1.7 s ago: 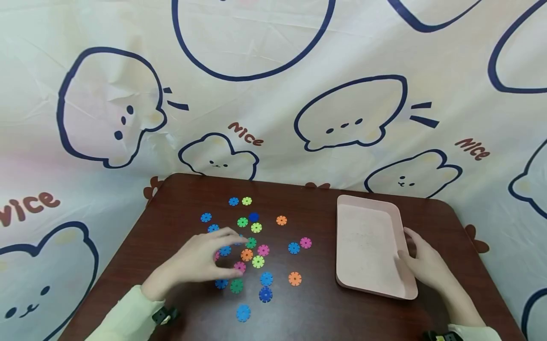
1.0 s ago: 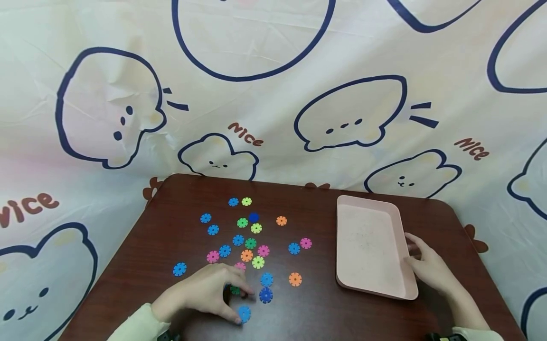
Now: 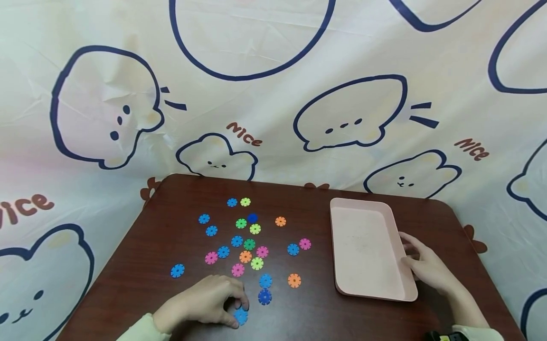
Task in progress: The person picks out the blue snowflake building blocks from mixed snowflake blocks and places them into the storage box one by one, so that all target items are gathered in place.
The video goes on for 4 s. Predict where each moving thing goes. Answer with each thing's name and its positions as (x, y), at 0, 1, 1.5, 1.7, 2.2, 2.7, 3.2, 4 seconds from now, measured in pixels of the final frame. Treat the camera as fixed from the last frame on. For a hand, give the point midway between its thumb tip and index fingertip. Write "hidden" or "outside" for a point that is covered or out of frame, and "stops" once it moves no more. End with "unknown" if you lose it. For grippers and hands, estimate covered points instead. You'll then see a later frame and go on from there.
blue snowflake block: (241, 316) (243, 319) (253, 312) (260, 305) (284, 279) (303, 247) (326, 231) (351, 257)
left hand: (239, 320) (241, 323) (251, 314) (256, 308) (281, 280) (300, 248) (322, 232) (348, 258)

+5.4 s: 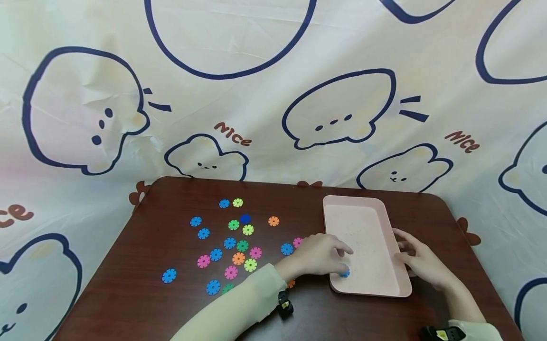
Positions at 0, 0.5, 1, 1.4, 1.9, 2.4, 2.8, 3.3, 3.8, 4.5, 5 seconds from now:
blue snowflake block: (287, 249) (287, 249) (287, 249) (287, 249) (287, 250) (288, 249) (288, 252) (290, 252) (301, 249) (331, 243) (340, 249)
left hand: (346, 262) (327, 252) (298, 246) (284, 247) (283, 250) (283, 251) (284, 253) (285, 252) (298, 249) (326, 244) (336, 250)

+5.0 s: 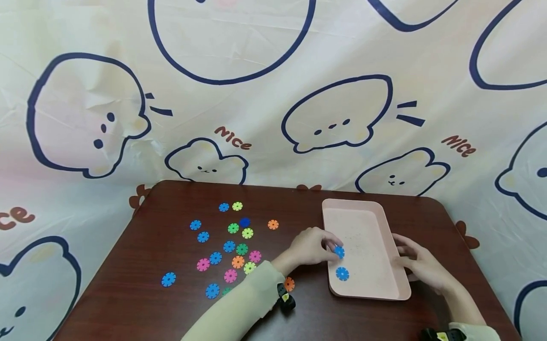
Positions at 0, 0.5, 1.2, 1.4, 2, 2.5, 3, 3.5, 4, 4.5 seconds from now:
pink plastic tray: (363, 248) (363, 248) (363, 248) (363, 248) (363, 249) (363, 249) (363, 249) (361, 249) (353, 249) (352, 250)
blue snowflake block: (339, 252) (342, 257) (332, 263) stops
left hand: (335, 253) (338, 258) (342, 254) (338, 253) (290, 255) (261, 274) (255, 282) stops

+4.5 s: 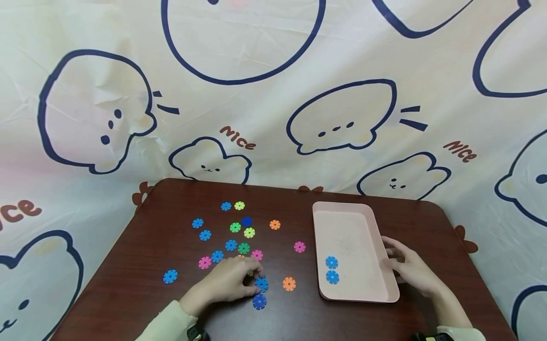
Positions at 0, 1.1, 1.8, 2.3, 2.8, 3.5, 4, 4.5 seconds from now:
blue snowflake block: (262, 284) (283, 269) (319, 245) (333, 245) (331, 248) stops
left hand: (256, 284) (277, 269) (314, 244) (329, 245) (325, 245) (330, 243) (319, 241) (290, 232)

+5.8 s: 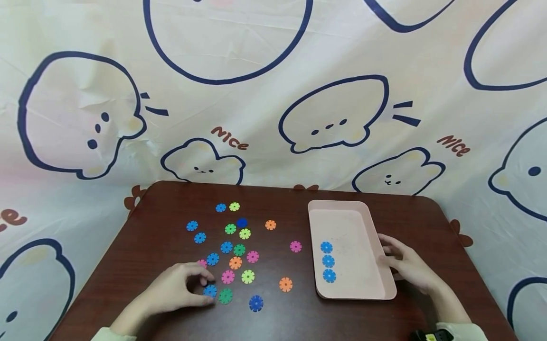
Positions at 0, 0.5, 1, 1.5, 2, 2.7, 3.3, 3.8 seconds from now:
blue snowflake block: (210, 291) (209, 292) (210, 293) (212, 293) (218, 286) (247, 262) (279, 245) (305, 233)
left hand: (207, 290) (207, 295) (208, 295) (208, 294) (215, 287) (243, 264) (274, 246) (300, 233)

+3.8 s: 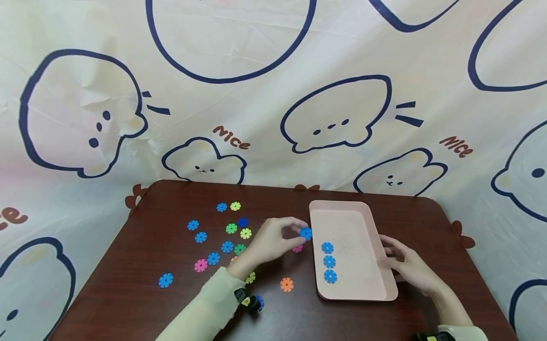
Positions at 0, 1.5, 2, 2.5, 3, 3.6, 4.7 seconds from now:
blue snowflake block: (306, 233) (326, 235) stops
left hand: (301, 234) (322, 233) (325, 236) (322, 238) (304, 243) (262, 247) (181, 265)

